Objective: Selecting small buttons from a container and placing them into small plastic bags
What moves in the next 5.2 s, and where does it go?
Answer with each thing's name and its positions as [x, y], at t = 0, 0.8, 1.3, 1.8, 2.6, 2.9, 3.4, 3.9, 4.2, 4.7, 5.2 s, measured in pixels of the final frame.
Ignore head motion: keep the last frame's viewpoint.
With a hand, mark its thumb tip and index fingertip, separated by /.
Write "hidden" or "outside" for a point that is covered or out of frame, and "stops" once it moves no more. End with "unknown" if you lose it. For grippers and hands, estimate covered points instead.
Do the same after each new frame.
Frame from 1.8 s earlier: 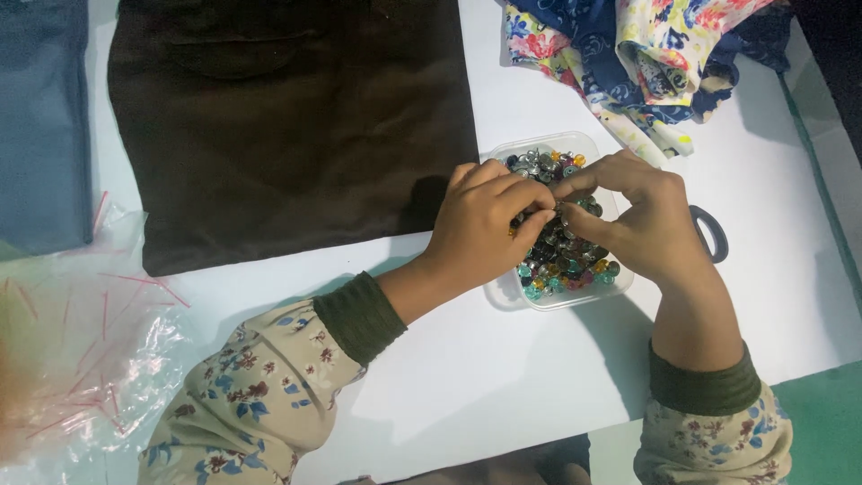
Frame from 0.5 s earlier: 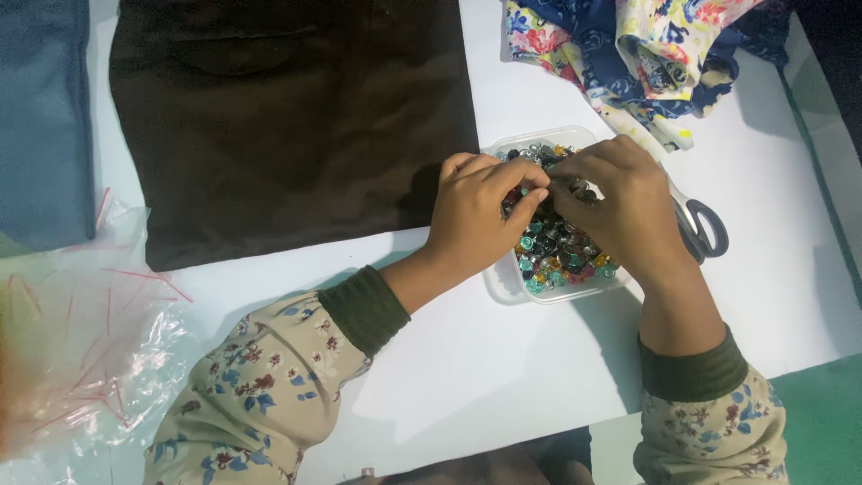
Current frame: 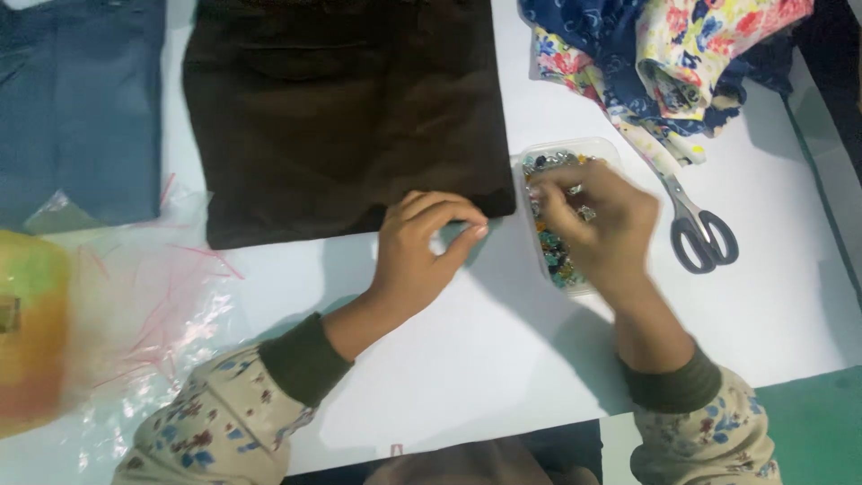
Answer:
small grey metallic button: [483, 226] [379, 245] stops
small dark metallic button: [535, 193] [387, 241] [391, 243] stops
small dark metallic button: hidden hidden hidden hidden hidden hidden hidden hidden hidden [443, 236] [386, 260]
small silver metallic button: hidden hidden hidden hidden hidden hidden hidden hidden hidden [511, 212] [397, 257]
left hand: [483, 225]/[483, 223] [365, 253]/[367, 248] [388, 246]/[401, 237] [550, 199]/[556, 196] [571, 200]/[572, 176] [569, 191]/[575, 181] [565, 195]/[576, 187] [564, 199]/[572, 191] [567, 198]/[575, 188] [437, 246]/[443, 235] [377, 269]/[383, 258]
right hand: [542, 184]/[543, 177] [395, 243]/[391, 240] [428, 239]/[416, 226] [599, 174]/[593, 166] [574, 184]/[581, 177] [588, 181]/[587, 174] [610, 195]/[596, 172] [590, 187]/[588, 173] [593, 184]/[591, 171] [520, 213]/[526, 224] [405, 256]/[404, 251]

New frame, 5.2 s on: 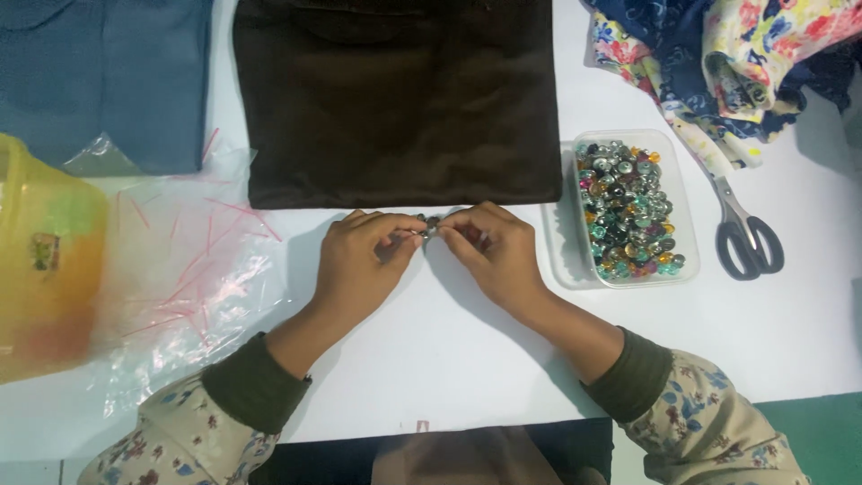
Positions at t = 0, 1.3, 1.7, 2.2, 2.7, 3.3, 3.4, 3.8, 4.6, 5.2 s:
small grey metallic button: hidden hidden hidden hidden hidden [601, 184] [541, 199] [423, 244] stops
small dark metallic button: hidden hidden hidden hidden hidden [637, 187] [590, 200] [445, 251] [437, 244] hidden
left hand: [413, 241]/[422, 230] [580, 238]/[598, 236] [632, 186]/[653, 175] [629, 183]/[631, 179] [629, 188]/[638, 189] [600, 187]/[601, 188] [540, 198]/[541, 202] [414, 249]/[418, 247] [409, 237]/[403, 225] [528, 245]/[538, 232]
right hand: [443, 230]/[443, 226] [663, 150]/[666, 141] [674, 188]/[661, 165] [657, 189]/[655, 177] [662, 190]/[657, 184] [663, 168]/[654, 184] [598, 200]/[610, 208] [455, 246]/[448, 244] [450, 240]/[443, 234] [602, 167]/[592, 166]

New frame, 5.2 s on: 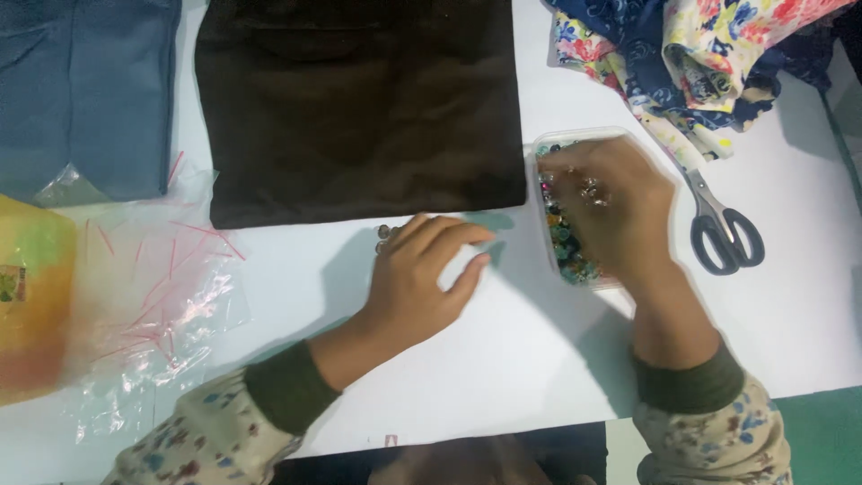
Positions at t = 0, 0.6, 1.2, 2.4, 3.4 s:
left hand: [484, 253]/[492, 239] [573, 158]/[591, 155] [567, 171]/[567, 169] [602, 225]/[594, 226] [592, 238]/[593, 219]
right hand: [559, 169]/[546, 168] [608, 196]/[603, 178] [615, 186]/[617, 173] [629, 220]/[626, 217] [624, 198]/[621, 196]

